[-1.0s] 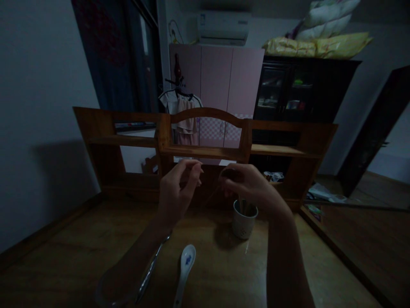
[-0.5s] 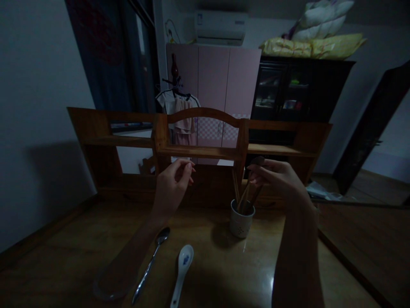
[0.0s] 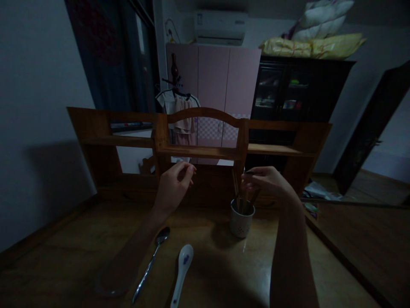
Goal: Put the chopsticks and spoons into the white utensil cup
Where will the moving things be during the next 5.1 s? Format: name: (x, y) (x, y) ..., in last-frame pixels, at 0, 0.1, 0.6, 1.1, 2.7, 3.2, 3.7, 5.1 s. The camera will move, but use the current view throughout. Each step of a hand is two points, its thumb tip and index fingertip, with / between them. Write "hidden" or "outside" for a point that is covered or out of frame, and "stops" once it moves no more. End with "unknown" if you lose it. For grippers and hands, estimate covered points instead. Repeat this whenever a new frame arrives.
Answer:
brown wooden spoon: (246, 192) (246, 193) (242, 205) (240, 204) hidden hidden hidden hidden
long metal spoon: (151, 262) (151, 262) (151, 262) (151, 262) (151, 262) (151, 262) (159, 232) (247, 192)
left hand: (194, 167)/(196, 172) (193, 167)/(196, 172) (198, 172)/(200, 177) (200, 175)/(202, 181) (201, 178)/(202, 184) (174, 229)/(171, 220) (171, 227)/(172, 218) (202, 174)/(206, 175)
right hand: (243, 176)/(243, 179) (241, 177)/(242, 181) (231, 197)/(235, 199) (235, 200)/(235, 201) (230, 202)/(227, 194) (232, 194)/(235, 188) (239, 189)/(241, 189) (245, 188)/(250, 192)

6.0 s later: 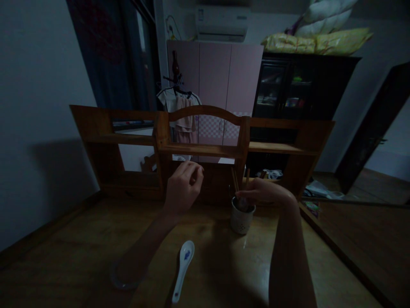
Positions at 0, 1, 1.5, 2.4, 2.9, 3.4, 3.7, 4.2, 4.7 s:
white ceramic spoon with blue flower: (183, 267) (183, 266) (189, 249) (215, 185) (215, 176) (212, 181) (214, 184) stops
left hand: (201, 170)/(205, 173) (185, 245)/(191, 235) (198, 230)/(197, 228) (213, 175)/(214, 184) (213, 179)/(212, 184) (207, 172)/(212, 178) (210, 176)/(214, 183) (212, 178)/(216, 179) (213, 179)/(217, 184)
right hand: (238, 194)/(248, 204) (245, 178)/(247, 187) (236, 180)/(240, 190) (221, 176)/(219, 173) (226, 169)/(222, 173) (222, 181)/(219, 178) (222, 184)/(221, 185) stops

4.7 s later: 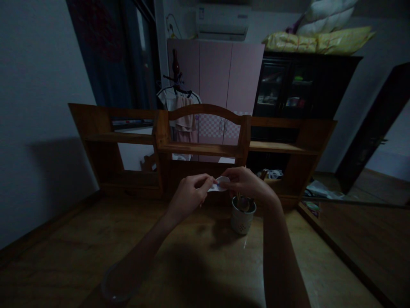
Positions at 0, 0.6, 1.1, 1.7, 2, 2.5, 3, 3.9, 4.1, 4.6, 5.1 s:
left hand: (214, 179)/(218, 184) (208, 173)/(211, 184) (204, 169)/(205, 188) (199, 177)/(203, 188) (192, 186)/(201, 191) (193, 181)/(203, 190) (195, 178)/(202, 189) stops
right hand: (222, 184)/(221, 185) (221, 183)/(217, 181) (221, 181)/(214, 179) (220, 174)/(217, 175) (223, 183)/(217, 175) (222, 186)/(219, 178) stops

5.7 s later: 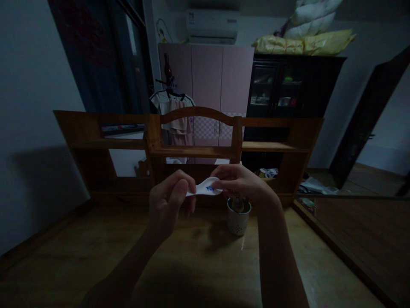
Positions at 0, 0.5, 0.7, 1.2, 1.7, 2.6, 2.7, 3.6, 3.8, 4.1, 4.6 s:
left hand: (184, 179)/(193, 193) (183, 177)/(193, 190) (182, 176)/(192, 190) (185, 177)/(193, 191) (185, 178)/(193, 190) (185, 177)/(193, 190) (186, 177)/(193, 190) (193, 179)/(196, 192) (195, 180)/(197, 192) (194, 179)/(197, 191) (197, 183)/(200, 193)

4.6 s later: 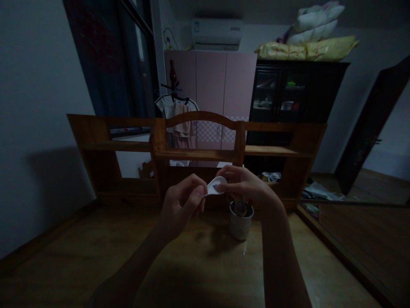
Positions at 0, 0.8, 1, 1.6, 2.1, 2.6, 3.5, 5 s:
white ceramic spoon with blue flower: (211, 188) (205, 186) (207, 189) (203, 189) (204, 190) (205, 190) (205, 190) (245, 185)
left hand: (203, 186)/(205, 196) (192, 178)/(198, 191) (193, 180)/(201, 196) (181, 174)/(198, 193) (182, 175)/(197, 193) (186, 177)/(199, 194) (187, 176)/(199, 193) (196, 172)/(205, 173)
right hand: (218, 188)/(219, 181) (225, 183)/(217, 180) (223, 183)/(215, 181) (220, 188)/(215, 185) (219, 190)/(214, 186) (216, 189)/(215, 185) (215, 189)/(213, 185) (261, 176)/(257, 176)

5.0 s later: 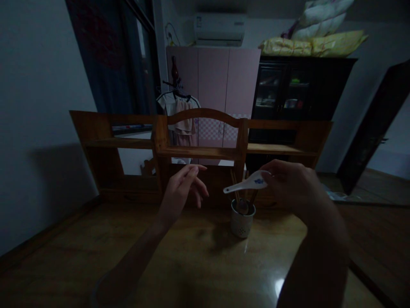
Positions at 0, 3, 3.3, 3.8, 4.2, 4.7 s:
left hand: (199, 169)/(207, 170) (239, 225)/(245, 205) (239, 226)/(245, 208) (239, 226)/(247, 208) (238, 226)/(248, 208) (240, 231)/(251, 213)
right hand: (265, 174)/(261, 174) (244, 206)/(248, 210) (249, 204)/(252, 208) (253, 206)/(256, 207) unknown

